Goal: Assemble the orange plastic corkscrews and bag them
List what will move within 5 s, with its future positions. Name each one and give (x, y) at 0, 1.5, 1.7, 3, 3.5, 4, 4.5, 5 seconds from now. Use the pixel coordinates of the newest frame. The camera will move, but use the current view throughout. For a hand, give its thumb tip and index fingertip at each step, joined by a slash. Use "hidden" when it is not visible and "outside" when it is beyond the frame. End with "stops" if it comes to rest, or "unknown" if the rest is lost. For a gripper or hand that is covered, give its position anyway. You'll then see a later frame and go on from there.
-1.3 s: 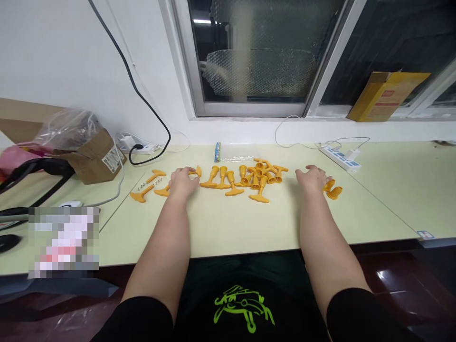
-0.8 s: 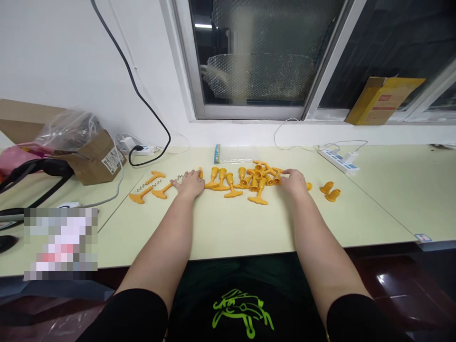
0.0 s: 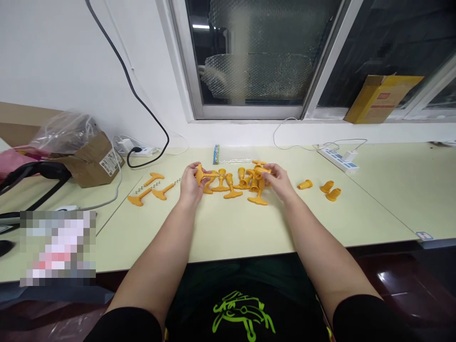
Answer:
orange T-handle corkscrew: (203, 175) (223, 181) (230, 187) (226, 182) (226, 182) hidden hidden hidden
orange T-handle corkscrew: (163, 192) (163, 192) (163, 192) (194, 179) (187, 169) (221, 176) (227, 181) (224, 179)
orange plastic corkscrew sleeve: (262, 171) (240, 184) (249, 190) (228, 174) (228, 174) hidden hidden hidden
orange plastic corkscrew sleeve: (305, 184) (305, 184) (305, 184) (291, 179) (294, 167) (249, 178) (247, 183) (243, 181)
left hand: (198, 169)/(199, 164) (238, 182)/(224, 177) (242, 188)/(231, 182) (197, 189)/(195, 180) (190, 168)/(190, 168) (215, 167)/(218, 173) (237, 185)/(227, 184) (237, 182)/(225, 182)
right hand: (263, 173)/(265, 168) (241, 182)/(244, 184) (247, 176)/(246, 189) (288, 184)/(292, 177) (287, 170)/(295, 166) (248, 184)/(249, 176) (244, 188)/(245, 183) (243, 184)/(245, 182)

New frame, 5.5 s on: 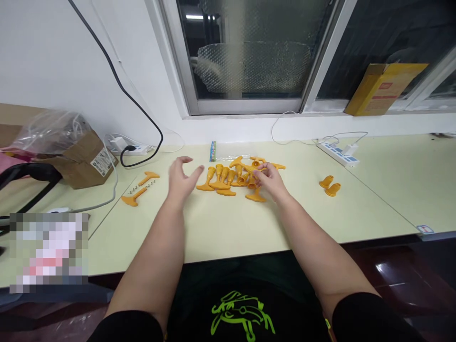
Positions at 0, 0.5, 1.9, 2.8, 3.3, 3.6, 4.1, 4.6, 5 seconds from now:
orange T-handle corkscrew: (133, 198) (133, 198) (190, 170) (174, 179) (164, 176) (166, 171) (193, 173) (220, 183) (226, 190)
orange T-handle corkscrew: (149, 177) (149, 177) (158, 172) (161, 171) stops
orange plastic corkscrew sleeve: (326, 181) (326, 181) hidden (303, 166) (297, 169) (294, 171) (285, 174) (260, 183) (256, 184)
left hand: (200, 169)/(192, 163) (181, 182)/(171, 177) (186, 161)/(183, 163) (147, 158)/(167, 161) (145, 166)/(154, 166) (164, 163)/(158, 162) (207, 168)/(204, 165) (233, 184)/(232, 181) (235, 178)/(232, 184)
right hand: (252, 171)/(258, 171) (252, 177)/(256, 169) (314, 178)/(313, 173) (309, 159)/(310, 157) (301, 161)/(302, 160) (296, 163)/(297, 163) (283, 164)/(285, 167) (251, 188)/(256, 183) (254, 189)/(247, 183)

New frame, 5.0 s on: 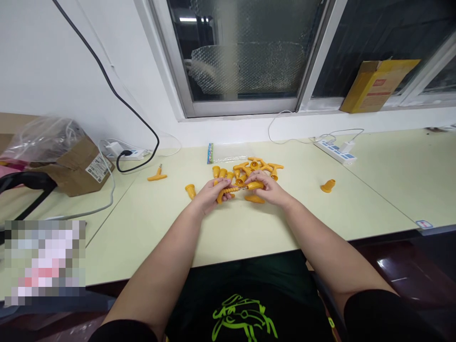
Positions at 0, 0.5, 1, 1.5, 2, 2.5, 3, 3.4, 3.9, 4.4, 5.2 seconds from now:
orange T-handle corkscrew: (224, 193) (225, 194) (222, 189) (222, 189) (218, 188) (217, 188) (217, 188) (219, 188) (222, 190) (266, 154) (256, 162)
orange plastic corkscrew sleeve: (254, 185) (245, 190) (240, 191) (239, 190) (236, 190) (238, 187) (237, 189) (238, 190) (241, 195) (275, 165) (269, 169)
left hand: (233, 180)/(230, 186) (229, 177)/(222, 188) (227, 175)/(229, 189) (226, 175)/(228, 189) (220, 174)/(223, 188) (215, 170)/(220, 185) (216, 170)/(219, 185) (221, 174)/(221, 189) (227, 176)/(226, 191) (181, 173)/(175, 167) (173, 185)/(166, 178)
right hand: (253, 191)/(246, 185) (242, 195)/(241, 189) (239, 187)/(240, 189) (241, 184)/(246, 195) (239, 190)/(242, 192) (239, 193)/(241, 185) (238, 196)/(241, 184) (239, 188)/(239, 188) (236, 191)/(244, 195) (270, 166)/(278, 165) (266, 173)/(273, 167)

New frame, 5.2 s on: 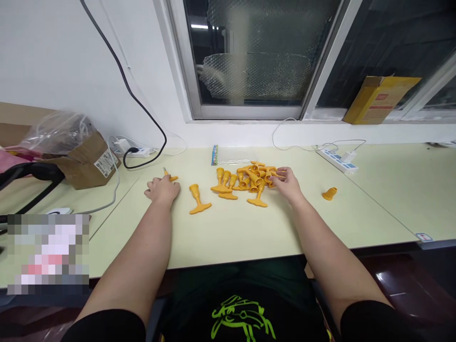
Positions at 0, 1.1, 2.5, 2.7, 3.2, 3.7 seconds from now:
orange T-handle corkscrew: (170, 177) (192, 176) hidden (226, 187) (224, 185) (217, 179)
orange plastic corkscrew sleeve: (329, 194) (294, 180) (249, 190) (248, 190) (244, 190) (233, 173)
left hand: (178, 184)/(170, 177) (184, 169)/(187, 172) unknown
right hand: (269, 178)/(276, 171) (287, 184)/(295, 176) (244, 197)/(244, 192) (243, 193)/(245, 191) (240, 195)/(243, 188) (251, 181)/(242, 194)

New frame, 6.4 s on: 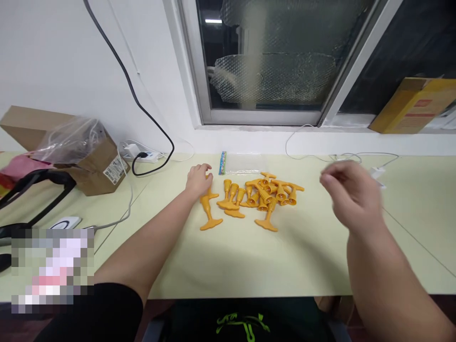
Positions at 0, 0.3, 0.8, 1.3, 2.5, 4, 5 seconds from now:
clear plastic bag with blue header: (241, 163) (242, 163) (240, 163) (217, 144) (186, 203) (209, 199) (221, 195)
assembled orange corkscrew: (292, 193) (292, 193) (293, 195) (303, 195) (312, 211) (240, 232) (242, 231)
left hand: (210, 174)/(211, 169) (225, 167)/(219, 161) (223, 167)/(219, 163) (200, 155)/(197, 154) (224, 209)/(218, 198) (240, 198)/(244, 195) (243, 207)/(248, 207)

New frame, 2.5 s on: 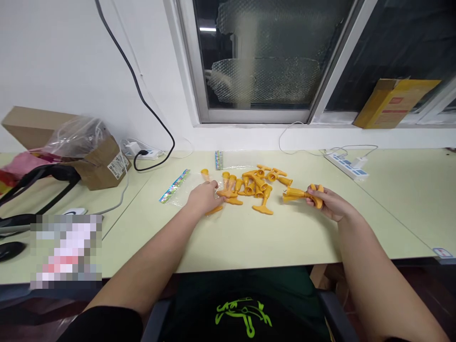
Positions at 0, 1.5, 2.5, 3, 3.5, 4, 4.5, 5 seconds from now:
clear plastic bag with blue header: (188, 192) (210, 187) (220, 183) (220, 188) (221, 187) (215, 196) stops
assembled orange corkscrew: (302, 196) (239, 216) (241, 215) (237, 202) (214, 188) (207, 192) stops
bunch of orange corkscrews: (278, 177) (278, 177) (278, 177) (278, 177) (278, 177) (278, 177) (277, 174) (284, 168)
left hand: (223, 198)/(217, 189) (238, 186)/(241, 184) (241, 194)/(245, 194) (239, 187)/(243, 186) (243, 192)/(250, 186) (238, 187)/(243, 183) (242, 194)/(246, 194) (244, 191)/(244, 188)
right hand: (306, 192)/(308, 191) (237, 201)/(237, 196) (247, 219)/(244, 219) (244, 205)/(236, 200) (241, 197)/(237, 194) (247, 193)/(244, 191) (284, 184)/(282, 176) (287, 176)/(288, 171)

